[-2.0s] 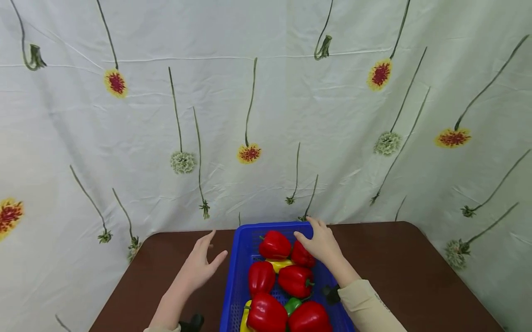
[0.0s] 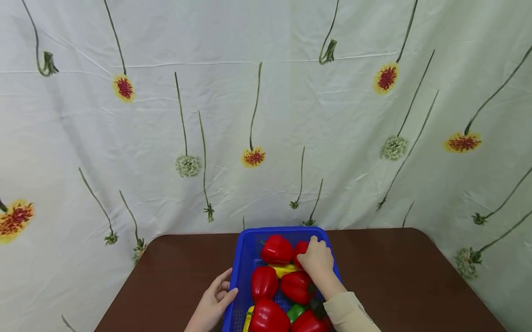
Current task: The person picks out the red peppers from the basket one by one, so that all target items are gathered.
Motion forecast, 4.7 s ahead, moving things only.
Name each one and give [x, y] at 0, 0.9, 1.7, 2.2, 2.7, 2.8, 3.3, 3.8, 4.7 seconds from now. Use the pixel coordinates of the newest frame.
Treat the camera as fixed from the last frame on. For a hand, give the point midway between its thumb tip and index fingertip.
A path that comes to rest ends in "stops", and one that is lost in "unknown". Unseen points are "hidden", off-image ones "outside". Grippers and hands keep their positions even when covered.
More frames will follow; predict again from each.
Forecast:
red bell pepper: [303, 252] [342, 230] [367, 255] [362, 265] [358, 265] stops
right hand: [297, 246] [341, 226] [364, 252] [358, 261] [355, 261] [355, 261] [356, 263] [361, 255] [314, 222]

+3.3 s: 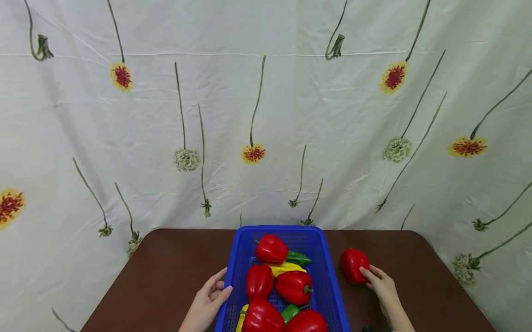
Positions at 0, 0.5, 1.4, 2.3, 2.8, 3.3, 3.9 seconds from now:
right hand: [353, 264] [359, 256] [313, 222] [271, 235] [262, 241] [258, 244] [262, 235]

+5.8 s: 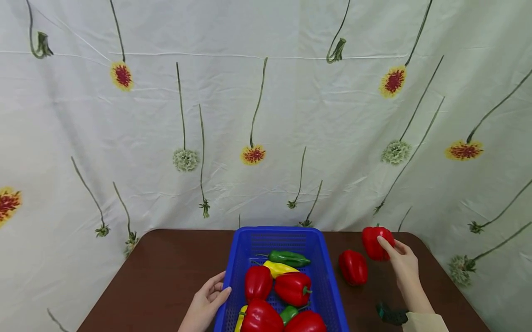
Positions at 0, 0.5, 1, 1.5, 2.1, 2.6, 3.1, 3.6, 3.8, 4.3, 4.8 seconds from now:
red bell pepper: [378, 243] [384, 259] [379, 265] stops
right hand: [378, 237] [381, 254] [375, 260] [370, 260] [373, 259] [368, 234] [325, 227] [285, 245] [272, 255] [249, 289] [243, 311]

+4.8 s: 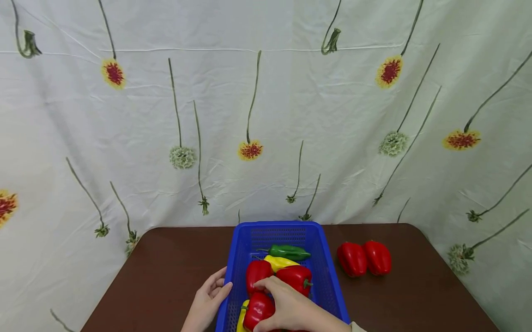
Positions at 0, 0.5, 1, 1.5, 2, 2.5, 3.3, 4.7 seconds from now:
red bell pepper: [260, 313] [259, 312] [259, 309] [275, 282] [318, 256] [362, 264] [373, 292] [367, 290]
right hand: [244, 306] [244, 311] [245, 306] [266, 270] [313, 246] [358, 254] [367, 279] [355, 280]

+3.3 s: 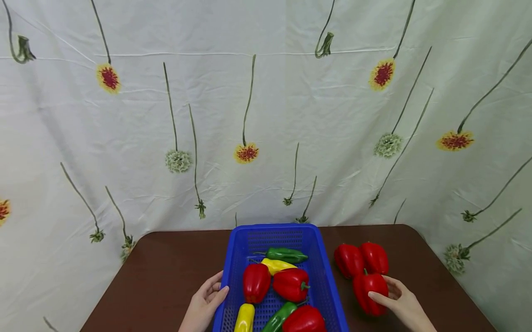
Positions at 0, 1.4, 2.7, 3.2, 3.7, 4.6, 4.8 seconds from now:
right hand: [365, 281] [353, 282] [330, 246] [276, 240] [248, 248] [242, 267] [242, 269]

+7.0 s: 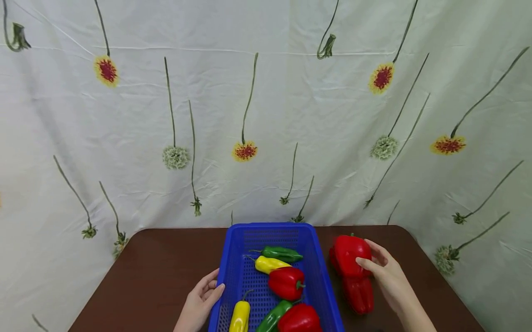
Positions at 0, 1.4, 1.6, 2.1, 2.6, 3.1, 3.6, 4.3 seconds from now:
red bell pepper: [352, 257] [389, 291] stops
right hand: [349, 247] [380, 282] [378, 280] [377, 279] [384, 267] [362, 248] [313, 242] [281, 248]

